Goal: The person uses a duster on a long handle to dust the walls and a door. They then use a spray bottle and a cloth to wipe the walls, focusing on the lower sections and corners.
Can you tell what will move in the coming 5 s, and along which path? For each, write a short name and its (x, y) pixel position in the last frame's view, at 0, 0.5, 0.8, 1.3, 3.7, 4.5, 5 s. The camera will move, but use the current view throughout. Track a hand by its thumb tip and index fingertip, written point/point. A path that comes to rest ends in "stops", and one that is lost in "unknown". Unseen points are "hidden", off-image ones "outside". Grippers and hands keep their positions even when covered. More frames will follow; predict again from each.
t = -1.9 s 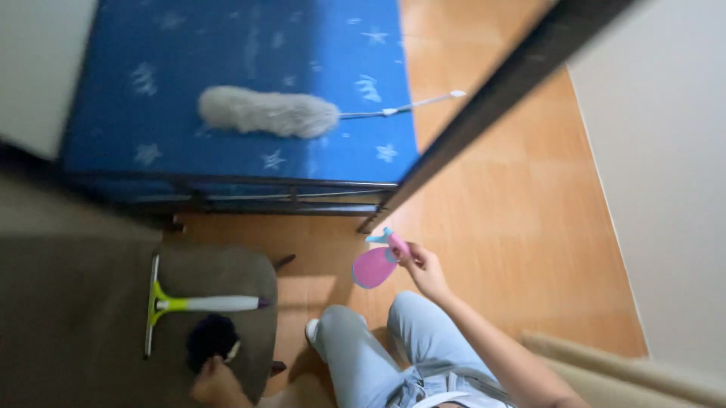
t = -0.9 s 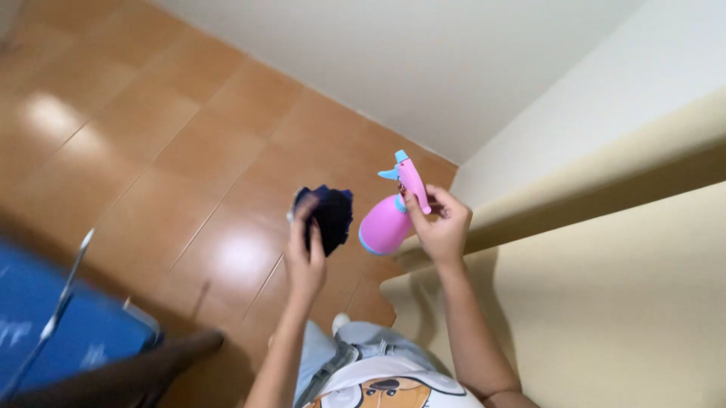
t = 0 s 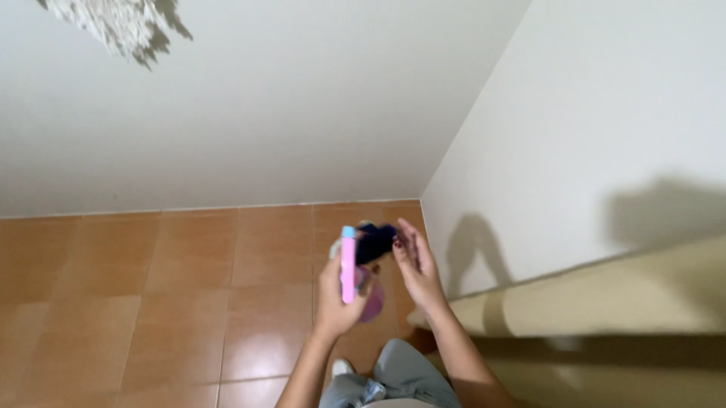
pink spray bottle with blue nozzle: (357, 281) (382, 146) (401, 70) (426, 21) (357, 116) (374, 143) (383, 140)
dark blue round cloth with pale edging: (373, 241) (458, 151) (477, 147) (478, 130) hidden outside (427, 58)
left hand: (366, 274)/(352, 233) (394, 135)/(383, 94) (415, 51)/(404, 14) (445, 19)/outside (361, 106)/(360, 84) (371, 125)/(363, 110) (383, 124)/(375, 108)
right hand: (393, 249)/(394, 230) (485, 139)/(475, 136) (502, 130)/(495, 129) (500, 114)/(495, 118) unknown

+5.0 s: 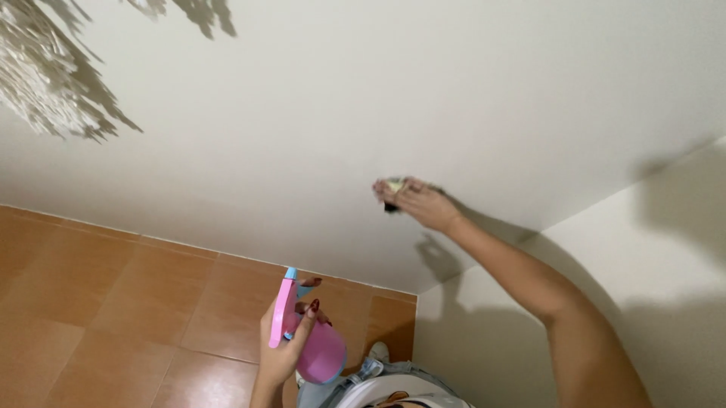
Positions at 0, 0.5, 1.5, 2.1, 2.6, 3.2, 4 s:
pink spray bottle with blue nozzle: (309, 335) (317, 334) (326, 296) (357, 295) (365, 287) (366, 279) (321, 292)
dark blue round cloth with pale edging: (399, 194) (389, 206) (366, 234) (392, 260) (384, 232) (436, 187) (386, 185)
left hand: (313, 310)/(308, 283) (322, 310)/(315, 283) (322, 275)/(305, 257) (380, 273)/(359, 247) (385, 274)/(374, 252) (377, 258)/(374, 232) (324, 258)/(335, 249)

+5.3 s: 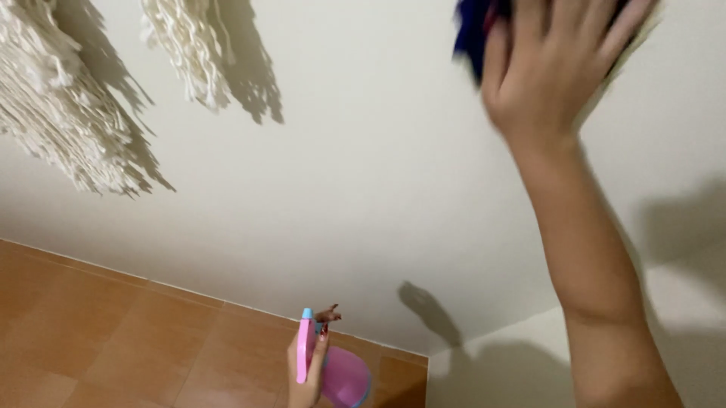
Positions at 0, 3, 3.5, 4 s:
dark blue round cloth with pale edging: (539, 28) (392, 49) outside (504, 234)
right hand: (481, 47)/outside (351, 78)/(355, 7) outside (480, 227)/(521, 216)

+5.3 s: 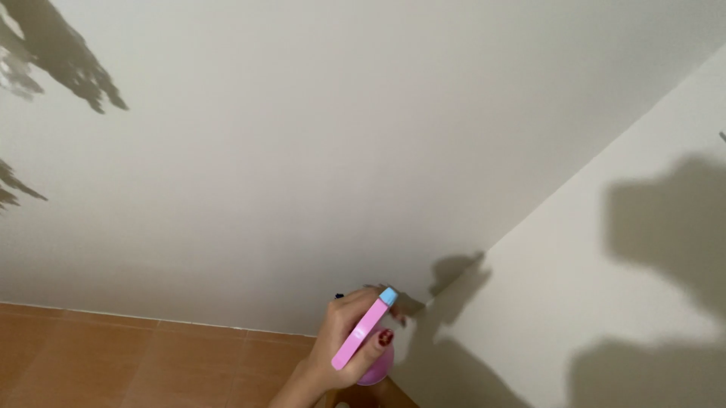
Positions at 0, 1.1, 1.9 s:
pink spray bottle with blue nozzle: (368, 343) (339, 346) (336, 349)
dark blue round cloth with pale edging: (339, 297) (533, 92) (502, 140)
left hand: (387, 336)/(396, 321) (350, 315)/(363, 311) (346, 326)/(361, 321)
right hand: (354, 330)/(349, 312) (491, 103)/(547, 65) (477, 127)/(514, 104)

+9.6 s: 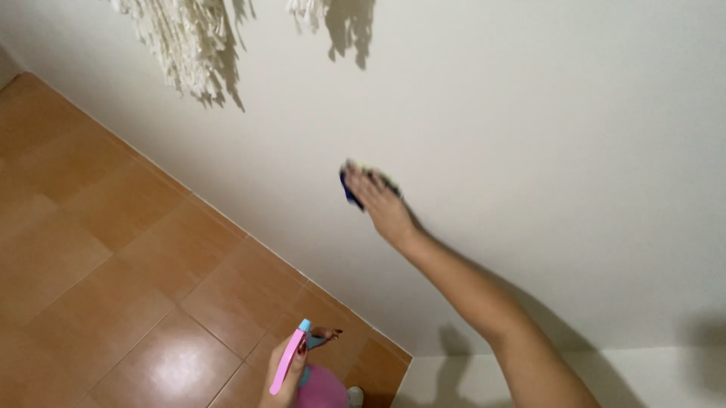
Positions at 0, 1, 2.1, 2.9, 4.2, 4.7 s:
pink spray bottle with blue nozzle: (307, 376) (276, 388) (260, 387) (315, 382) (354, 373) (381, 382)
dark blue round cloth with pale edging: (365, 186) (362, 210) (412, 250) (420, 272) (399, 337) (423, 363)
left hand: (303, 349)/(323, 333) (258, 358)/(282, 337) (247, 348)/(268, 335) (312, 353)/(317, 338) (368, 352)/(369, 341) (409, 369)/(402, 370)
right hand: (377, 196)/(349, 175) (356, 225)/(342, 198) (426, 258)/(398, 241) (430, 278)/(404, 263) (389, 335)/(390, 321) (427, 364)/(425, 370)

